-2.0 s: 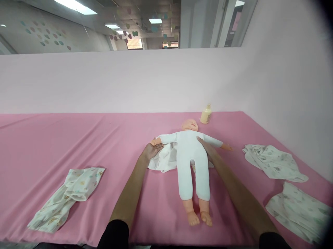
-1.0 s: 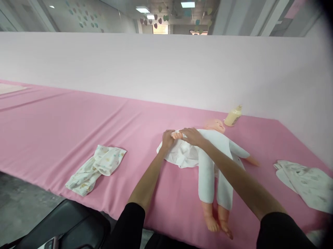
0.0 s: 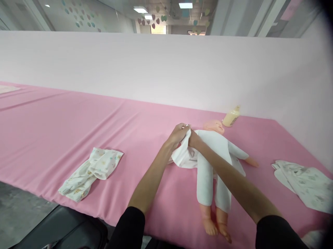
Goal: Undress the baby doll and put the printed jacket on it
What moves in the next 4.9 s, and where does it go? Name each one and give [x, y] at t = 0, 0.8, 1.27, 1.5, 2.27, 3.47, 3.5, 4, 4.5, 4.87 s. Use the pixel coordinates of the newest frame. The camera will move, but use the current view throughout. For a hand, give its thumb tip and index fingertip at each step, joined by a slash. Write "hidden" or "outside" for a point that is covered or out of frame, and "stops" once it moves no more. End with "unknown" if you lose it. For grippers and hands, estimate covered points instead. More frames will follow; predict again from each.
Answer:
baby doll with white cloth body: [214, 153] [211, 154] [210, 153] [209, 153] [209, 153] [209, 153] [210, 153] [207, 152] [209, 149] [208, 149]
white printed baby jacket: [186, 152] [192, 139] [194, 139] [193, 139] [193, 140] [194, 141] [194, 140] [193, 138] [193, 138] [222, 157]
left hand: [191, 125]/[188, 129] [199, 148]/[191, 150] [180, 132]/[173, 129] [178, 130]/[174, 133] [184, 131]/[181, 136] [189, 139]/[187, 141] [189, 138]/[188, 140] [239, 159]/[245, 152] [249, 147]/[244, 139] [248, 146]/[245, 140]

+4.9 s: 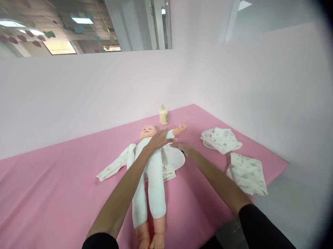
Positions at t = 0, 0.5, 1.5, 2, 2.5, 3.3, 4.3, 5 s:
baby doll with white cloth body: [148, 162] [148, 162] [147, 166] [147, 166] [147, 166] [148, 166] [153, 168] [153, 168]
white printed baby jacket: [169, 158] [167, 161] [169, 154] [169, 155] [170, 156] [171, 150] [167, 148] [158, 150]
left hand: [175, 140]/[172, 135] [175, 138]/[171, 135] [172, 139]/[168, 137] [181, 138]/[177, 136] [179, 134]/[176, 131] [178, 138]/[176, 135] [166, 142]/[167, 142] [154, 149]/[155, 142]
right hand: [170, 146]/[170, 149] [168, 160]/[170, 158] [176, 140]/[178, 144] unknown

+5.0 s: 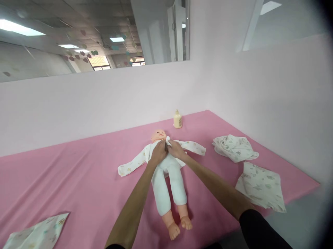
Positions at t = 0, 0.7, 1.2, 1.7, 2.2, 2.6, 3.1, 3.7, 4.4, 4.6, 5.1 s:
white printed baby jacket: [171, 150] [175, 151] [174, 155] [170, 155] [169, 159] [169, 159] [170, 159] [170, 158] [170, 157] [169, 157] [165, 157]
left hand: [167, 148]/[168, 142] [151, 162]/[150, 165] [143, 165]/[145, 166] [143, 158]/[142, 165] unknown
right hand: [171, 146]/[171, 147] [183, 164]/[181, 163] [181, 160]/[178, 159] [174, 163]/[173, 165] [164, 146]/[168, 147] [167, 142]/[167, 145] [169, 144]/[172, 144] [168, 142]/[173, 143] [166, 142]/[171, 143] [164, 140]/[168, 143] [159, 142]/[161, 144]

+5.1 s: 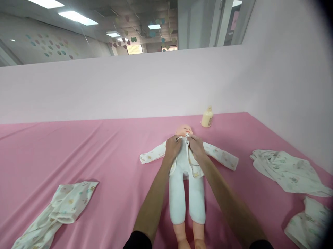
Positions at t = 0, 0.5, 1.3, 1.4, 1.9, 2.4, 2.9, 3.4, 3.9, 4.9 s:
right hand: [186, 138]/[189, 141] [186, 137]/[189, 141] [187, 137]/[190, 141] [187, 137]/[190, 141] [186, 138]/[188, 142] [185, 138]/[185, 144] [183, 140]/[178, 139] [185, 140]/[182, 145] [185, 139]/[181, 143] [185, 143]/[182, 138]

